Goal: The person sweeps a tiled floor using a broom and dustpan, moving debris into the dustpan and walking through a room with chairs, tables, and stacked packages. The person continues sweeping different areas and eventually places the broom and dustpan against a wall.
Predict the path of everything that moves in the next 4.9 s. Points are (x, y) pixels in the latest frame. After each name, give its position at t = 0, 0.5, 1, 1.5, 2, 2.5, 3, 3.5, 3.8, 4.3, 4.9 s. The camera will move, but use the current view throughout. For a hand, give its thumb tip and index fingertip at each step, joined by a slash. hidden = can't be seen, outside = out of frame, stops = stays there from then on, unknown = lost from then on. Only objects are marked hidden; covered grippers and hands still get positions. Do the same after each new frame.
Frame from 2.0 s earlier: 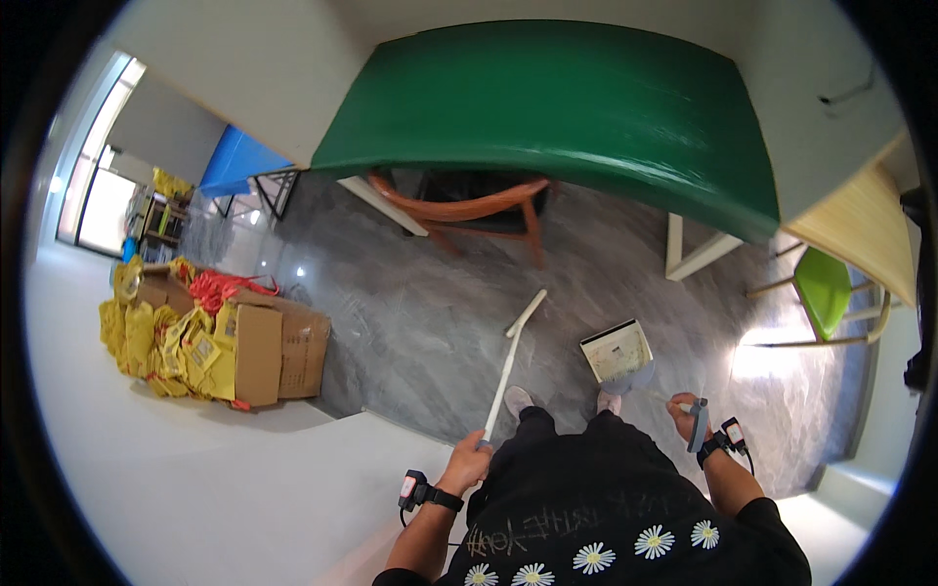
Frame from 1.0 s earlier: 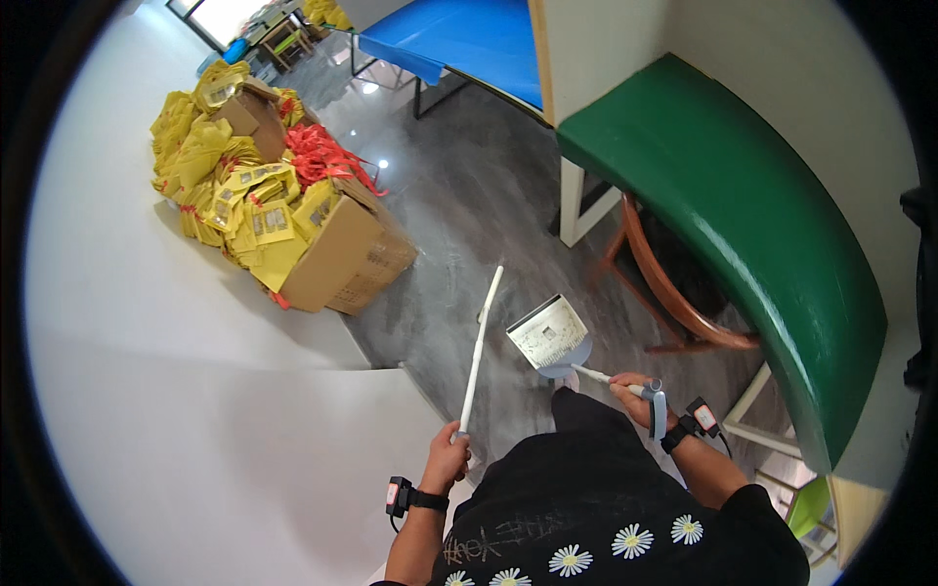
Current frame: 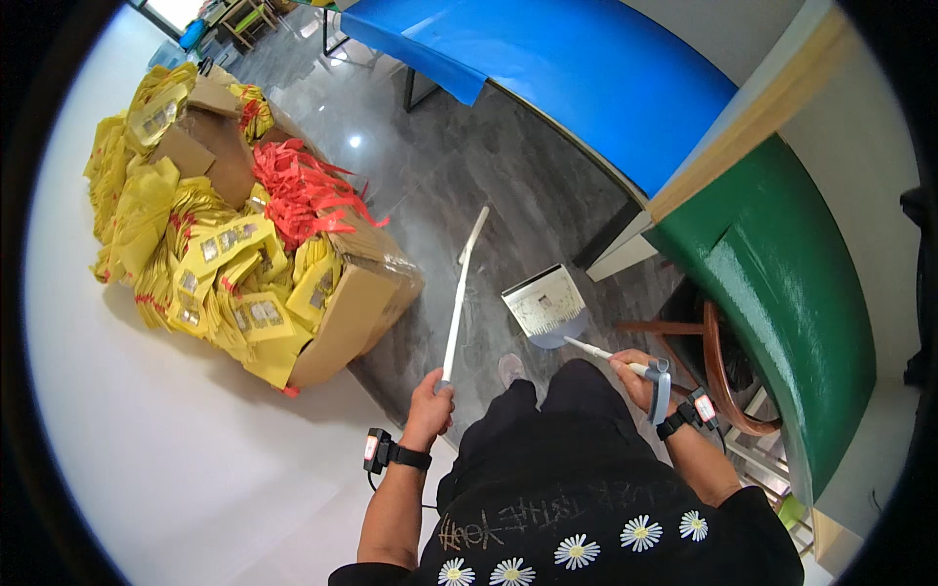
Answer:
white broom: (460, 289) (444, 191) (486, 147) (547, 153) (508, 175) (534, 161) (509, 228) (520, 210) (535, 220) (585, 212) (604, 210)
long-handled dustpan: (554, 316) (525, 224) (512, 196) (527, 190) (526, 201) (537, 218) (563, 238) (567, 243) (572, 251) (577, 257) (590, 249)
left hand: (452, 390)/(445, 373) (439, 272)/(434, 265) (461, 209)/(460, 199) (523, 194)/(526, 186) (439, 224)/(450, 214) (489, 213)/(495, 206) (428, 290)/(441, 276) (440, 264)/(448, 252) (452, 263)/(461, 257) (541, 247)/(546, 242) (580, 240)/(579, 235)
right hand: (617, 365)/(615, 364) (586, 267)/(587, 268) (565, 234)/(563, 236) (561, 235)/(559, 236) (564, 252)/(563, 254) (570, 269)/(567, 270) (583, 276)/(584, 281) (586, 287)/(588, 288) (585, 304)/(592, 302) (590, 324)/(600, 316) (597, 317)/(604, 311)

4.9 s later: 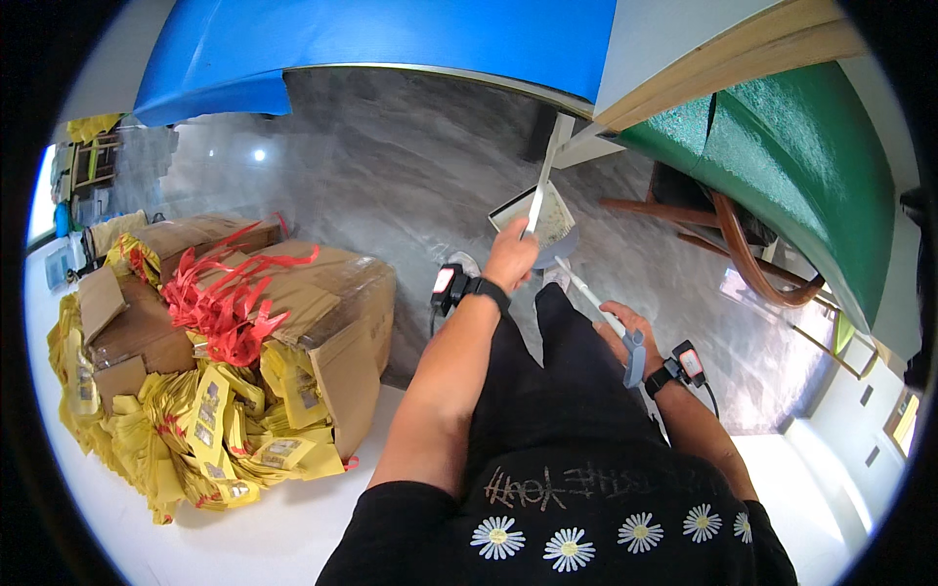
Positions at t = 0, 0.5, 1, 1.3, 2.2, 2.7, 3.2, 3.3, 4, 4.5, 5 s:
white broom: (545, 173) (508, 244) (458, 246) (435, 242) (491, 326) (488, 294) (459, 313) (423, 295) (411, 135) (403, 266) (419, 288)
long-handled dustpan: (553, 234) (542, 246) (548, 247) (545, 251) (561, 278) (579, 293) (568, 297) (556, 297) (479, 260) (479, 264) (505, 295)
left hand: (535, 239)/(531, 221) (466, 367)/(467, 346) (410, 378)/(406, 348) (386, 372)/(384, 342) (431, 445)/(430, 416) (457, 412)/(456, 383) (423, 426)/(420, 400) (408, 409)/(403, 381) (419, 223)/(420, 210) (375, 392)/(380, 366) (387, 394)/(388, 372)
right hand: (599, 326)/(604, 308) (600, 331)/(602, 317) (611, 322)/(612, 310) (605, 317)/(607, 309) (620, 327)/(621, 321) (634, 344)/(636, 337) (628, 351)/(631, 344) (621, 352)/(623, 343) (557, 346)/(561, 334) (554, 338)/(556, 328) (578, 358)/(581, 351)

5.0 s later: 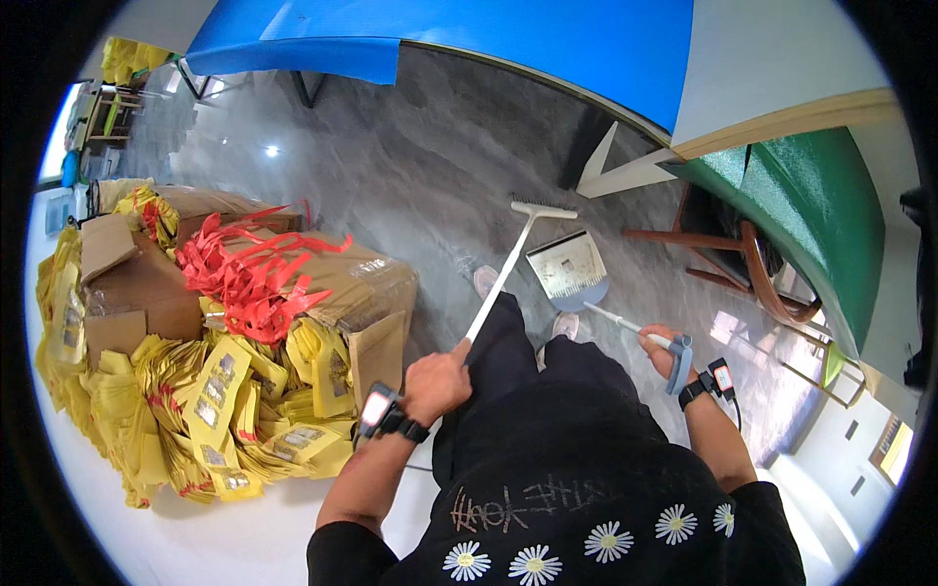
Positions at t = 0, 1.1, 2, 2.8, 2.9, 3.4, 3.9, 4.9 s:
white broom: (511, 259) (546, 322) (557, 340) (438, 339) (414, 314) (363, 193) (340, 147) (241, 122)
long-handled dustpan: (576, 281) (629, 332) (651, 334) (581, 292) (569, 289) (502, 250) (456, 184) (328, 139)
left hand: (463, 368)/(464, 346) (516, 423)/(509, 396) (505, 400)/(508, 390) (412, 428)/(410, 410) (401, 407)/(401, 392) (370, 283)/(368, 270) (341, 216)/(346, 211) (236, 167)/(246, 164)
right hand: (642, 340)/(642, 335) (682, 377)/(682, 374) (711, 406)/(710, 401) (677, 374)/(675, 367) (671, 365)/(669, 357) (619, 319)/(620, 313) (583, 234)/(583, 230) (390, 132)/(396, 131)

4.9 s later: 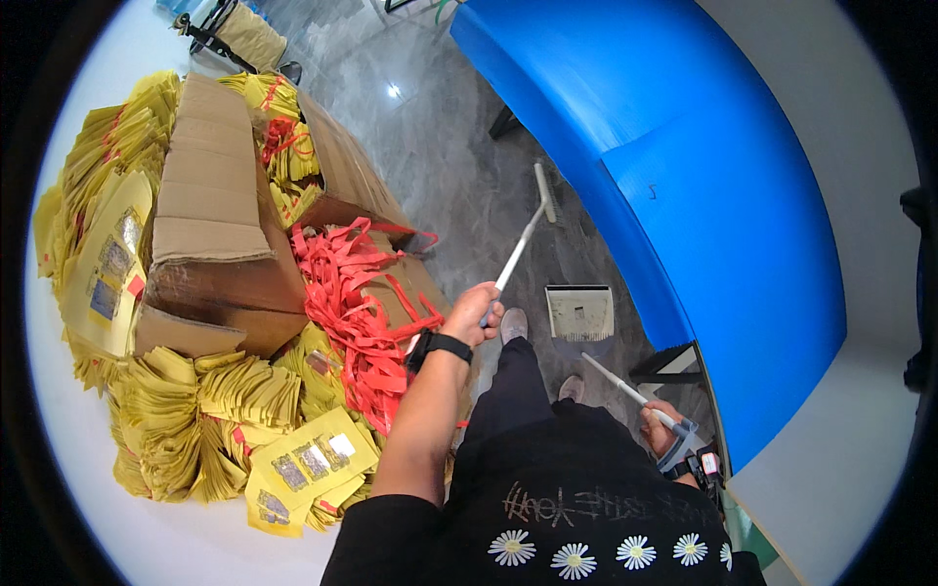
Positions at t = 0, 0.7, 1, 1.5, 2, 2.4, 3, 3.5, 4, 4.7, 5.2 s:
white broom: (528, 231) (448, 207) (529, 298) (451, 266) (526, 304) (464, 236) (410, 153) (375, 71) (323, 39) (289, 15) (262, 27)
long-handled dustpan: (582, 328) (558, 288) (569, 288) (576, 290) (564, 291) (522, 271) (463, 165) (421, 93) (355, 52) (310, 20) (293, 23)
left hand: (496, 291)/(499, 283) (445, 287)/(443, 278) (485, 384)/(483, 361) (449, 362)/(442, 351) (483, 397)/(487, 385) (439, 352)/(439, 332) (403, 258)/(407, 249) (370, 148)/(375, 149) (316, 82)/(323, 89) (285, 37)/(291, 42) (263, 42)/(268, 48)
right hand: (646, 414)/(646, 410) (617, 360)/(619, 355) (619, 356)/(619, 350) (623, 360)/(624, 354) (611, 355)/(612, 348) (588, 330)/(588, 327) (535, 217)/(536, 211) (483, 113)/(487, 111) (397, 53)/(401, 52) (342, 6)/(346, 7) outside/(322, 1)

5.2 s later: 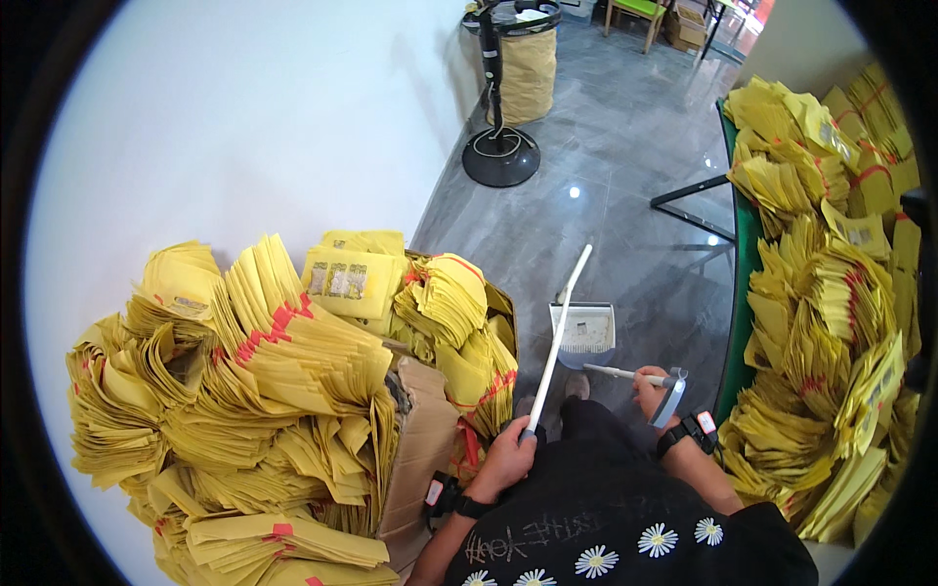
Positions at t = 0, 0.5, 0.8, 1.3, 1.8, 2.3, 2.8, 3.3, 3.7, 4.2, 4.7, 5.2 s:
white broom: (560, 330) (582, 223) (564, 175) (478, 160) (489, 140) (497, 146) (498, 122) (560, 98) (606, 98) (587, 52) (582, 55) (623, 55)
long-handled dustpan: (588, 338) (611, 249) (615, 216) (605, 161) (602, 128) (597, 125) (606, 126) (619, 119) (627, 113) (629, 100) (623, 88) (632, 91)
left hand: (535, 439)/(533, 419) (592, 314)/(582, 306) (585, 248)/(577, 246) (505, 202)/(501, 205) (505, 181)/(500, 187) (527, 178)/(522, 184) (523, 152)/(518, 159) (560, 122)/(555, 131) (600, 115)/(596, 120) (575, 70)/(571, 73) (559, 65)/(557, 69) (581, 45)/(583, 51)
right hand: (636, 376)/(635, 375) (655, 274)/(655, 274) (661, 240)/(661, 242) (662, 173)/(660, 176) (655, 132)/(653, 136) (651, 125)/(649, 128) (658, 131)/(657, 133) (660, 131)/(660, 132) (662, 128)/(661, 128) (664, 118)/(663, 118) (642, 103)/(644, 105) (647, 107)/(647, 110)

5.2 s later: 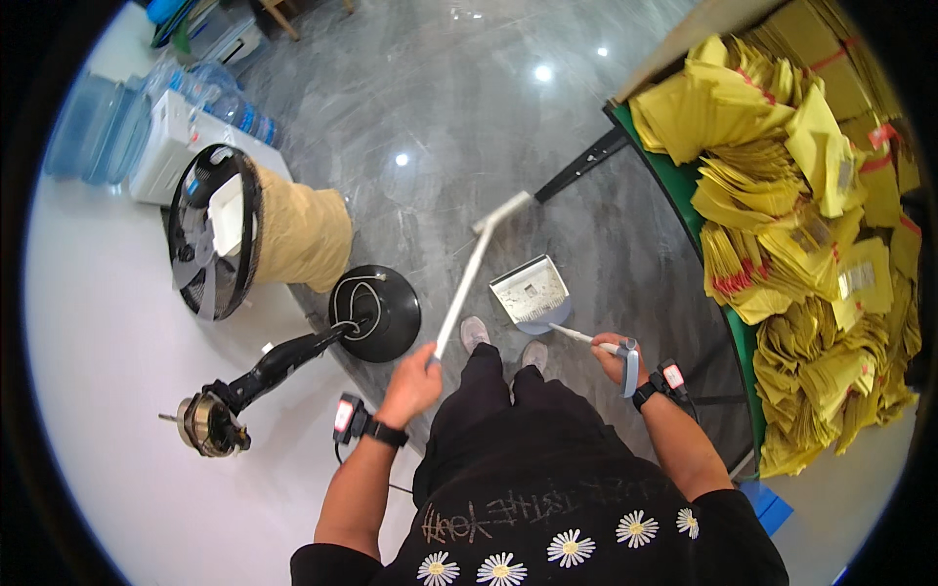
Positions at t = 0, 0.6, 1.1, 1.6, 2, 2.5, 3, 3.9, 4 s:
white broom: (475, 261) (551, 307) (619, 229) (598, 278) (603, 274) (649, 325) (661, 314) (618, 359) (623, 379)
long-handled dustpan: (536, 300) (580, 304) (609, 308) (632, 318) (640, 320) (655, 325) (651, 353) (639, 362) (641, 366)
left hand: (435, 364)/(432, 344) (506, 399)/(504, 377) (575, 303)/(575, 284) (544, 368)/(545, 349) (548, 367)/(546, 345) (595, 394)/(593, 377) (616, 386)/(615, 374) (570, 431)/(567, 415) (571, 438)/(572, 425)
right hand: (596, 350)/(595, 344) (625, 363)/(625, 357) (649, 381)/(650, 375) (663, 385)/(663, 380) (665, 385)/(666, 380) (674, 392)/(676, 388) (673, 416)/(673, 413) stops

